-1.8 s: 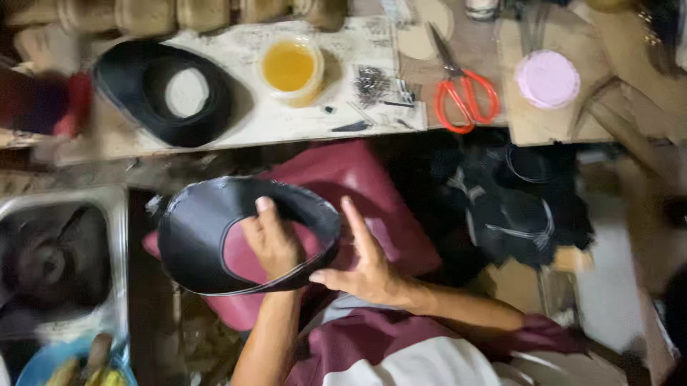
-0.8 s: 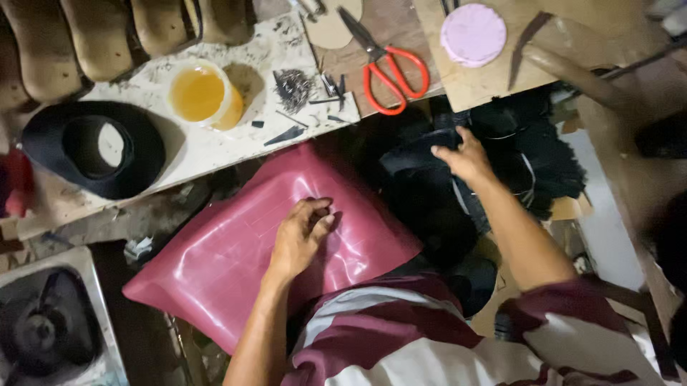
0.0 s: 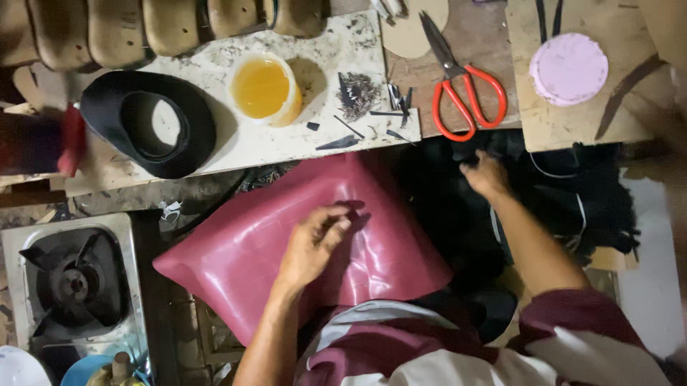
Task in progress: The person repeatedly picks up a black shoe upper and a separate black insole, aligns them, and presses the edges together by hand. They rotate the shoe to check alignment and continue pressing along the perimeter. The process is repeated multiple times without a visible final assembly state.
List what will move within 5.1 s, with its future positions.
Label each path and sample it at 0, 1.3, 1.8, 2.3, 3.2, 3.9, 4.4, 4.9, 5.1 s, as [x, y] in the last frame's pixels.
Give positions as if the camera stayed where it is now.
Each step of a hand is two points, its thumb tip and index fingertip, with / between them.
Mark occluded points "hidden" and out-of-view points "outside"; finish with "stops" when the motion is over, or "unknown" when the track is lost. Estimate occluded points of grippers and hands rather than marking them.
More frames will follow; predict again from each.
black shoe upper: [137, 122] [286, 297] [286, 305] [304, 290] [257, 302] [232, 264] [239, 248] [239, 254] [239, 257]
left hand: [345, 225]/[345, 213] [270, 242]/[274, 239] [295, 253]/[291, 238] [308, 235]/[292, 238] [274, 265]/[262, 233] [267, 245]/[268, 212] [272, 239]/[267, 208] [271, 253]/[275, 229] [269, 251]/[275, 232]
right hand: [450, 157]/[473, 137] [322, 214]/[311, 183] [309, 236]/[293, 209] [315, 231]/[297, 206] [272, 154]/[271, 120] [298, 181]/[279, 165] [303, 205]/[269, 213] [343, 209]/[311, 214] [325, 214]/[285, 218]

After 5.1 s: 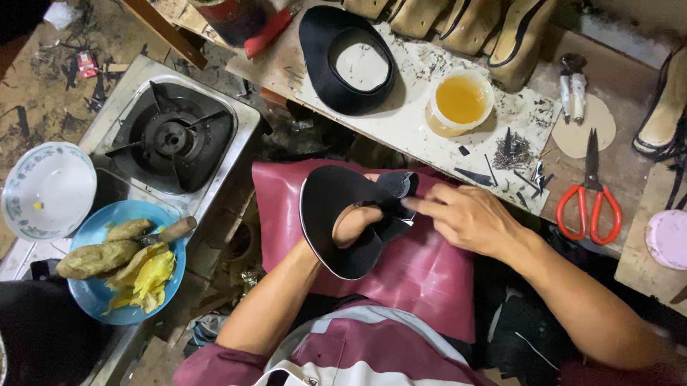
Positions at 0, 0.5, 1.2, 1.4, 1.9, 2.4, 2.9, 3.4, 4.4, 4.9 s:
black shoe upper: [338, 209] [316, 207] [315, 232] [326, 227] [367, 227] [366, 230] [378, 204] [373, 188] [395, 225] [352, 235]
left hand: [377, 221]/[390, 209] [365, 208]/[374, 181] [355, 192]/[356, 163] [375, 191]/[374, 159] [388, 197]/[381, 164] [387, 201]/[385, 170] [383, 177]/[385, 141] [386, 157]/[380, 123] [379, 180]/[382, 175] [385, 193]/[392, 179]
right hand: [438, 222]/[407, 204] [439, 220]/[414, 212] [445, 152]/[452, 147] [414, 218]/[397, 198] [412, 227]/[405, 214] [410, 240]/[387, 224] [415, 211]/[413, 201] [424, 218]/[402, 192] [406, 199]/[424, 151] [441, 137]/[457, 113]

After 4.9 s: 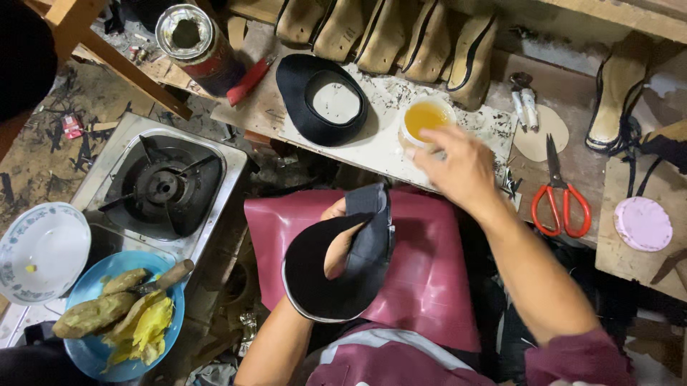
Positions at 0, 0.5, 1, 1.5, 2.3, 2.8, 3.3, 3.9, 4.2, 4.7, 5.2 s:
black shoe upper: [346, 257] [353, 238] [334, 223] [347, 226] [282, 211] [320, 253] [349, 234] [337, 257] [355, 262] [362, 251] [353, 263]
left hand: [372, 214]/[376, 199] [357, 200]/[367, 201] [376, 200]/[391, 207] [367, 192]/[382, 198] [354, 208]/[360, 202] [360, 194]/[370, 191] [328, 183]/[327, 169] [336, 186]/[339, 176] [362, 196]/[368, 185] [348, 181]/[355, 176] [361, 210]/[373, 208]
right hand: [414, 156]/[426, 134] [426, 159]/[436, 158] [411, 215]/[393, 186] [416, 225]/[397, 218] [420, 159]/[427, 151] [411, 224]/[385, 215] [430, 169]/[420, 155] [412, 182]/[416, 171] [403, 216]/[380, 196] [396, 241]/[386, 209] [403, 224]/[382, 209]

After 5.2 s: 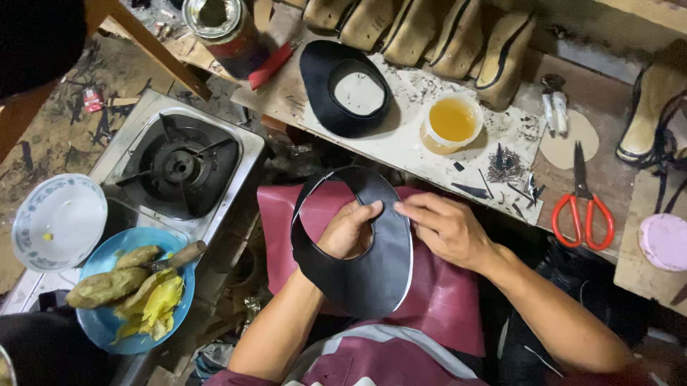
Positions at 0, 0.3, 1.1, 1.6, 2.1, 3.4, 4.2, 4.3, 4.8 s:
black shoe upper: [365, 257] [364, 252] [364, 237] [355, 235] [357, 237] [343, 242] [348, 223] [356, 230] [367, 235]
left hand: [377, 205]/[389, 204] [372, 204]/[383, 207] [379, 213]/[381, 231] [375, 211]/[370, 232] [379, 199]/[390, 214] [370, 202]/[385, 211] [361, 195]/[368, 181] [364, 199]/[371, 188] [376, 204]/[393, 191]
right hand: [420, 223]/[400, 206] [425, 225]/[404, 215] [435, 157]/[444, 127] [428, 221]/[415, 206] [427, 228]/[406, 219] [425, 232]/[409, 222] [437, 158]/[442, 130] [436, 157]/[448, 123] [420, 229]/[408, 208]

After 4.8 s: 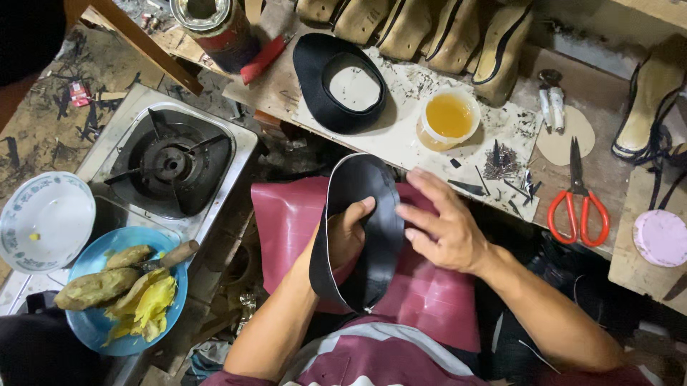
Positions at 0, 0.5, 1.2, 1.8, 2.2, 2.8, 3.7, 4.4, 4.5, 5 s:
black shoe upper: [363, 234] [364, 234] [357, 216] [364, 212] [359, 209] [333, 193] [587, 339] [502, 307] [502, 305] hidden
left hand: [371, 202]/[388, 189] [373, 202]/[391, 194] [375, 199]/[368, 231] [389, 217]/[396, 236] [386, 204]/[395, 222] [369, 190]/[381, 202] [385, 237]/[389, 226] [380, 241]/[384, 229] [376, 240]/[380, 228] [370, 170]/[356, 124]
right hand: [416, 227]/[403, 206] [424, 235]/[406, 222] [421, 238]/[400, 228] [415, 228]/[401, 207] [409, 263]/[393, 259] [404, 265]/[423, 213] [609, 358]/[661, 339] [532, 294]/[534, 313] [532, 295]/[549, 315] [480, 291]/[493, 284]

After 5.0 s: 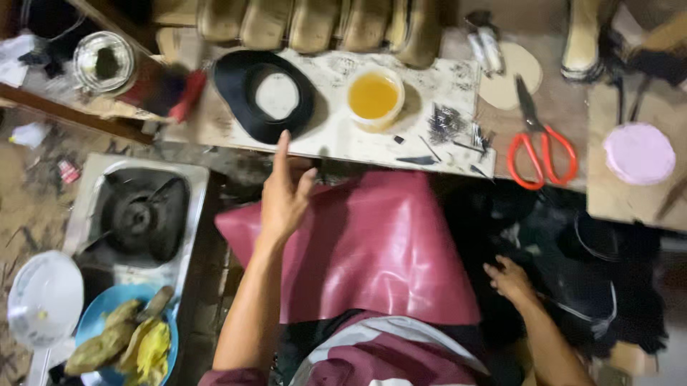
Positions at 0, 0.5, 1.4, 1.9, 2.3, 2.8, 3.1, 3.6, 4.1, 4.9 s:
black shoe upper: [258, 96] [274, 93] [303, 289] [302, 280] [304, 275] [292, 258] [277, 247] [278, 222] [287, 213] [289, 218]
left hand: [313, 172]/[284, 132] [294, 152]/[291, 156] [350, 222]/[344, 226] [357, 227]/[346, 228] [350, 238]/[349, 225] [328, 229]/[320, 202] [320, 222]/[316, 195] [323, 213]/[328, 188] [334, 217]/[342, 189] [334, 219]/[340, 189]
right hand: [473, 256]/[488, 244] [472, 230]/[480, 208] [383, 212]/[380, 185] [389, 208]/[384, 185] [380, 220]/[367, 193] [365, 138]/[376, 96] [372, 137]/[376, 94] [374, 180]/[367, 162] [376, 202]/[345, 200] [389, 219]/[356, 215]

